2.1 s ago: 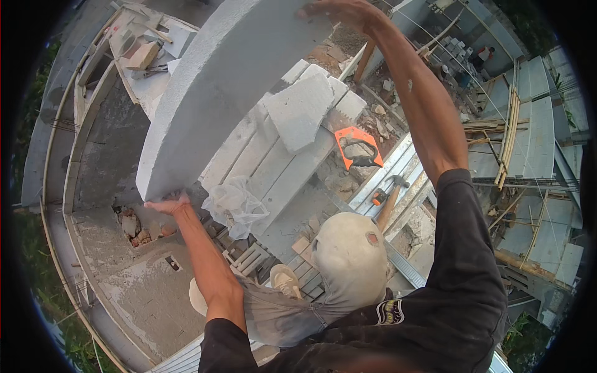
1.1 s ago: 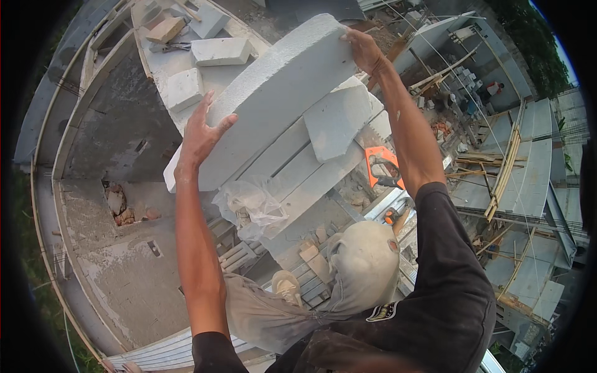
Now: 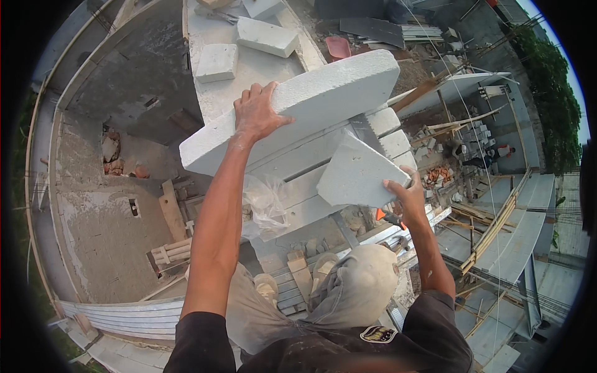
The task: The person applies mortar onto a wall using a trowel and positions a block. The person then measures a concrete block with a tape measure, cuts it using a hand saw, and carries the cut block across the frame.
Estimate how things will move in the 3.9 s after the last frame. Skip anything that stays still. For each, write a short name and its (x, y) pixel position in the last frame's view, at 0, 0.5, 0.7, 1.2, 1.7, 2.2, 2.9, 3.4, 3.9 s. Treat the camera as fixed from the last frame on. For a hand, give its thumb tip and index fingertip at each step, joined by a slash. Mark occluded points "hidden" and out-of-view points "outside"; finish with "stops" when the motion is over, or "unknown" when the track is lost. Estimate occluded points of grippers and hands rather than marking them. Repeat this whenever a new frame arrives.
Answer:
long white concrete block: (294, 110) (293, 124) (300, 116) (302, 113) (306, 113) (315, 121) (294, 106) (304, 117) (306, 118)
angular broken white block piece: (359, 174) (363, 42) (293, 27) (238, 74) stops
hand saw with orange handle: (384, 207) (384, 207) (384, 207) (384, 207) (396, 171) (407, 210) (409, 247) (508, 292) (539, 288)
left hand: (289, 124)/(271, 87) (300, 128)/(283, 91) (305, 128)/(289, 92) (293, 127)/(279, 89) (298, 126)/(283, 88) (294, 120)/(287, 82) (274, 95)/(268, 79) (285, 117)/(276, 84) (287, 124)/(279, 89)
right hand: (386, 181)/(399, 170) (423, 30)/(415, 38) (337, 21)/(354, 33) (391, 243)/(399, 222) (393, 213)/(394, 207) (395, 255)/(397, 247) (430, 276)/(424, 277) (508, 293)/(514, 271) (488, 296)/(505, 271)

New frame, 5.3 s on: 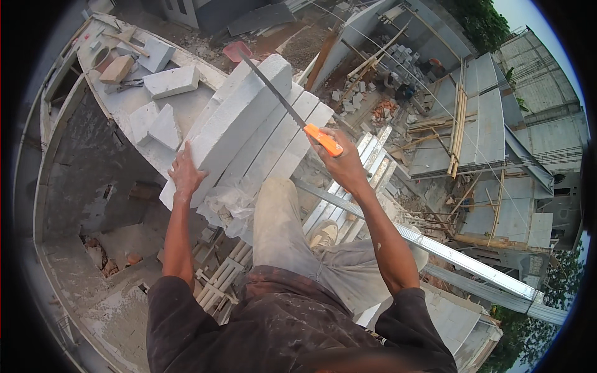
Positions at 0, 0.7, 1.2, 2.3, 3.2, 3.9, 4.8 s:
long white concrete block: (227, 126) (230, 119) (222, 126) (217, 118) (220, 117) (216, 117) (218, 123)
hand saw with orange handle: (297, 117) (301, 125) (285, 128) (283, 133) (290, 135) (287, 143) (291, 151)
left hand: (206, 165)/(186, 137) (194, 166)/(185, 130) (246, 104)/(227, 91) (237, 83)/(218, 81) (240, 85)/(219, 82) (234, 82)/(215, 82) (233, 85)/(217, 84)
right hand: (321, 145)/(321, 129) (321, 166)/(330, 148) (307, 165)/(316, 149) (310, 179)/(316, 160) (320, 177)/(323, 161) (313, 183)/(319, 166) (318, 189)/(324, 172)

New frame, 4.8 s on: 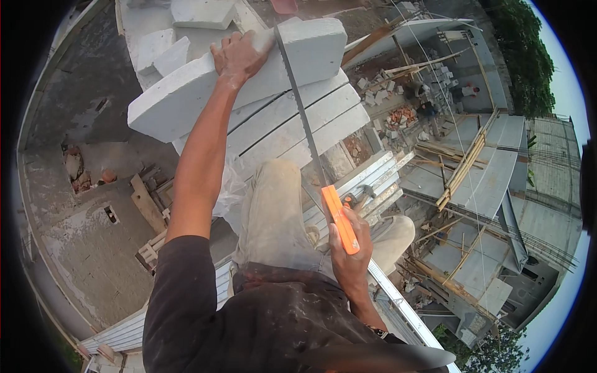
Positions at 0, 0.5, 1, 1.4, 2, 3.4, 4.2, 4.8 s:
hand saw with orange handle: (315, 159) (323, 159) (331, 154) (305, 113) (305, 123) (303, 74) (302, 96) (302, 88)
left hand: (270, 40)/(251, 31) (279, 35)/(258, 24) (269, 34)/(248, 27) (269, 34)/(246, 26) (273, 52)/(251, 39) (285, 46)/(261, 32) stops
right hand: (329, 218)/(344, 201) (343, 223)/(357, 208) (352, 227)/(369, 205) (320, 176)/(329, 164) (319, 187)/(330, 176) (313, 105)/(323, 97) (322, 139)/(330, 128) (319, 123)/(327, 115)

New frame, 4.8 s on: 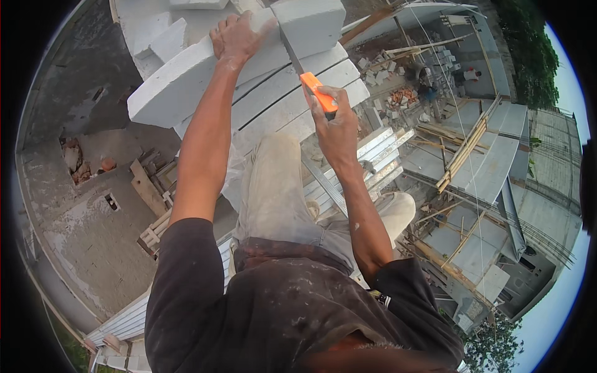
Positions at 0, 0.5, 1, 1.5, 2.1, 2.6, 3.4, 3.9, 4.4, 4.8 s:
hand saw with orange handle: (298, 67) (308, 114) (315, 129) (313, 125) (298, 54) (287, 47) (298, 64) (301, 99) (315, 130) (308, 113)
left hand: (278, 24)/(249, 13) (272, 34)/(242, 22) (268, 17)/(238, 7) (277, 29)/(243, 16) (288, 27)/(252, 9) (282, 27)/(247, 13) (290, 26)/(271, 4) (279, 32)/(257, 9) (276, 22)/(254, 0) (271, 17)/outside
right hand: (315, 101)/(323, 93) (324, 160)/(333, 150) (336, 186)/(344, 177) (335, 188)/(344, 177) (307, 78)/(315, 73) (300, 79)/(308, 70) (309, 97)/(319, 85) (318, 137)/(326, 125) (334, 182)/(341, 171) (325, 158)/(332, 146)

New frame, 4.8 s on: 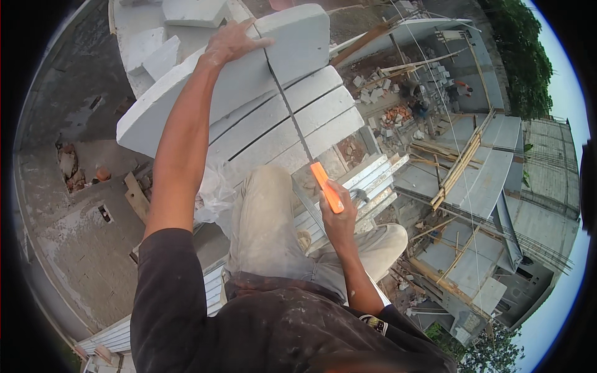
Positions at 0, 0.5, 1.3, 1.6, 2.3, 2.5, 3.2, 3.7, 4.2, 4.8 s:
long white concrete block: (224, 77) (225, 73) (232, 76) (236, 77) (223, 82) (234, 79) (225, 77) (223, 75) (229, 77) (224, 78)
hand saw with orange handle: (304, 145) (309, 170) (317, 168) (297, 97) (322, 145) (302, 98) (329, 152) (314, 137) (312, 141) (358, 185)
left hand: (269, 35)/(250, 12) (268, 40)/(253, 19) (270, 40)/(255, 18) (280, 41)/(259, 16) (269, 42)/(259, 31) (270, 43)/(258, 39) (278, 38)/(256, 19) stops
right hand: (321, 194)/(329, 181) (327, 222)/(336, 211) (333, 213)/(342, 201) (312, 135)/(319, 121) (337, 193)/(343, 182) (315, 127)/(322, 115) (346, 209)/(352, 199) (331, 184)/(338, 173) (326, 185)/(334, 175) (382, 258)/(392, 246)

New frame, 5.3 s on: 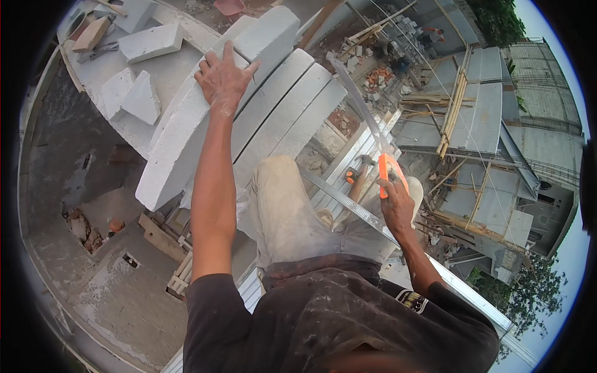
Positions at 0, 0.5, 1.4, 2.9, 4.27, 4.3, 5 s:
long white concrete block: (201, 121) (203, 124) (196, 132) (200, 125) (202, 132) (198, 135) (219, 353)
hand saw with orange handle: (373, 126) (324, 137) stops
short sawn-off white block end: (269, 39) (274, 41) (277, 40) (186, 67) stops
left hand: (256, 65)/(229, 44) (264, 64)/(235, 42) (270, 68)/(236, 42) (196, 143)/(177, 108) (192, 164)/(170, 129) (190, 167)/(167, 131) (241, 365)/(196, 347)
right hand: (386, 196)/(380, 182) (366, 187)/(360, 184) (288, 37)/(250, 21) (387, 234)/(384, 222) (375, 237)/(374, 222) (376, 238)/(374, 222) (424, 259)/(415, 245)

